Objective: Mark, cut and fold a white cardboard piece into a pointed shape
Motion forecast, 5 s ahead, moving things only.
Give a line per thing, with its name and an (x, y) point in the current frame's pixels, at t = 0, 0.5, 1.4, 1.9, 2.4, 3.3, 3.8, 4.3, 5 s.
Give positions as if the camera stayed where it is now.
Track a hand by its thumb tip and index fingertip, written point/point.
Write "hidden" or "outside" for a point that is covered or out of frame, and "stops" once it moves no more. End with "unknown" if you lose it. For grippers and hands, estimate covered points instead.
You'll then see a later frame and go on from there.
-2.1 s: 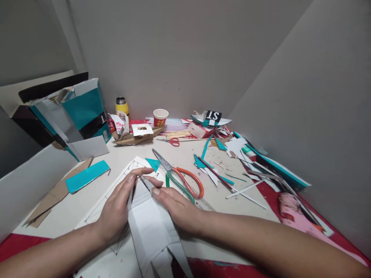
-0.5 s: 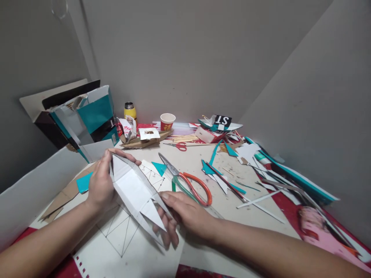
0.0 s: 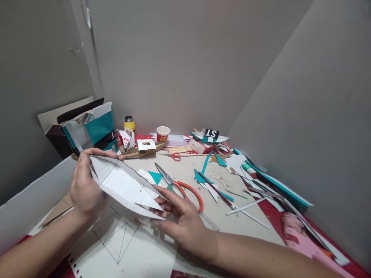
white and teal boat-shaped cardboard: (123, 186) (148, 170) (140, 181) (141, 178) (139, 174) (133, 180) (139, 171) (157, 156) (166, 152)
right hand: (154, 224)/(152, 185) (195, 216)/(204, 179) (202, 222)/(210, 191) (203, 215)/(210, 186) (198, 204)/(204, 190) (174, 205)/(169, 189) (181, 203)/(181, 190) (195, 164)/(189, 163) (204, 149)/(199, 155)

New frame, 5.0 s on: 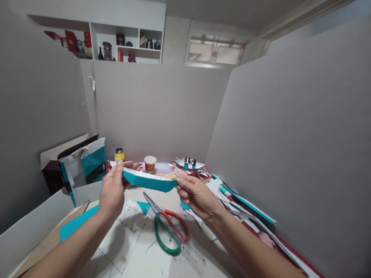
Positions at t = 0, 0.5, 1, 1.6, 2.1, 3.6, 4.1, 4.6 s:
white and teal boat-shaped cardboard: (150, 181) (152, 184) (152, 184) (151, 180) (154, 175) (121, 230) stops
left hand: (122, 160)/(131, 162) (135, 174)/(137, 175) (135, 174)/(137, 176) (131, 165)/(138, 171) (136, 166)/(143, 170) unknown
right hand: (175, 178)/(174, 182) (172, 179)/(169, 180) (172, 180)/(168, 181) (172, 176)/(172, 179) (173, 177)/(170, 180) (156, 201)/(151, 199) (177, 228)/(170, 228) (179, 241)/(169, 221)

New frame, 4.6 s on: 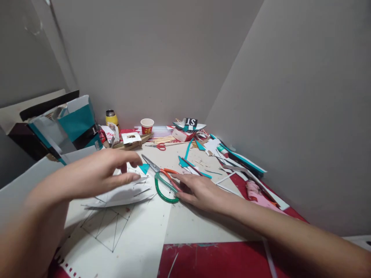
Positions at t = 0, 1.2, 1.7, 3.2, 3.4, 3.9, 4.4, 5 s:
white and teal boat-shaped cardboard: (121, 194) (105, 172) (106, 176) stops
clear plastic ruler: hidden (178, 162) (200, 176) (200, 176) (200, 176) hidden hidden hidden
folded teal and white FASHION cardboard strip: (246, 161) (246, 161) (246, 161) (231, 147) (240, 148) (201, 147) (193, 225) (179, 207)
right hand: (178, 194)/(169, 179) (188, 175)/(186, 171) (174, 189)/(169, 180) (233, 155)/(235, 150) (238, 150)/(239, 147) (212, 170)/(208, 164) (200, 194)/(197, 190) (192, 183)/(197, 188)

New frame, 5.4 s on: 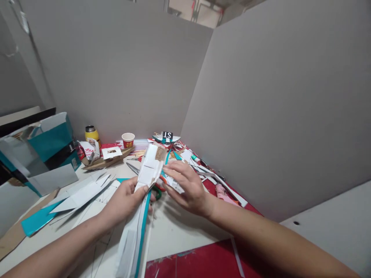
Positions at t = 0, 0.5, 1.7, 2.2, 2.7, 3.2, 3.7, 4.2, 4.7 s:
folded teal and white FASHION cardboard strip: (141, 205) (144, 196) (146, 196) (153, 190) (159, 188) (156, 195) (149, 189) stops
bunch of teal and white cardboard scraps: (198, 166) (198, 166) (198, 166) (198, 166) (198, 166) (198, 166) (206, 169) (220, 171) (204, 168)
left hand: (152, 186)/(154, 191) (148, 191)/(153, 195) (154, 188)/(158, 182) (159, 200)/(164, 196) (159, 200)/(166, 211) (159, 192)/(158, 210) (154, 188)/(151, 194) (155, 191)/(154, 196) (155, 190)/(155, 195)
right hand: (166, 184)/(161, 178) (146, 176)/(154, 196) (151, 189)/(162, 202) (150, 190)/(161, 207) (156, 197)/(162, 207) (160, 200)/(167, 208) (210, 174)/(213, 174) (223, 173)/(224, 169) (210, 170)/(212, 166)

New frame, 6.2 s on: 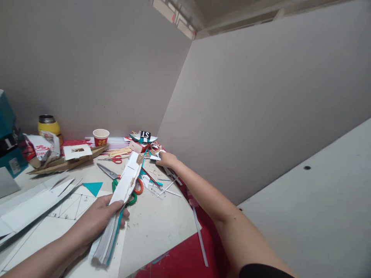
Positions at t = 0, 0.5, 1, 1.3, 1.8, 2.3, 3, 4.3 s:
folded teal and white FASHION cardboard strip: (120, 205) (120, 205) (116, 201) (117, 198) (154, 183) (143, 146) hidden (254, 171)
bunch of teal and white cardboard scraps: (161, 158) (175, 164) (156, 180) (129, 203) (159, 202) (148, 153) hidden (248, 213)
left hand: (129, 199)/(130, 203) (127, 196)/(128, 202) (126, 191)/(127, 195) (128, 195)/(130, 186) (140, 226)/(142, 199) (138, 232)/(144, 230) (134, 236)/(142, 236) (138, 232)/(141, 225)
right hand: (158, 161)/(159, 157) (167, 149)/(167, 147) unknown

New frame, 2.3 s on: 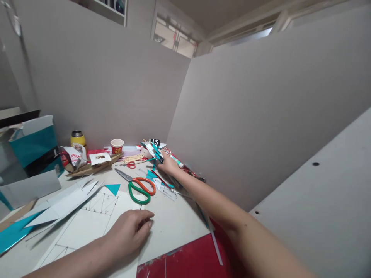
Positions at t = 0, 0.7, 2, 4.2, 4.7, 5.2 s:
folded teal and white FASHION cardboard strip: (154, 152) hidden (251, 166) hidden hidden hidden
bunch of teal and white cardboard scraps: (159, 158) hidden (245, 200) hidden hidden hidden
left hand: (153, 222)/(159, 222) (150, 227)/(158, 228) (154, 224)/(156, 220) outside outside (76, 240)/(75, 229)

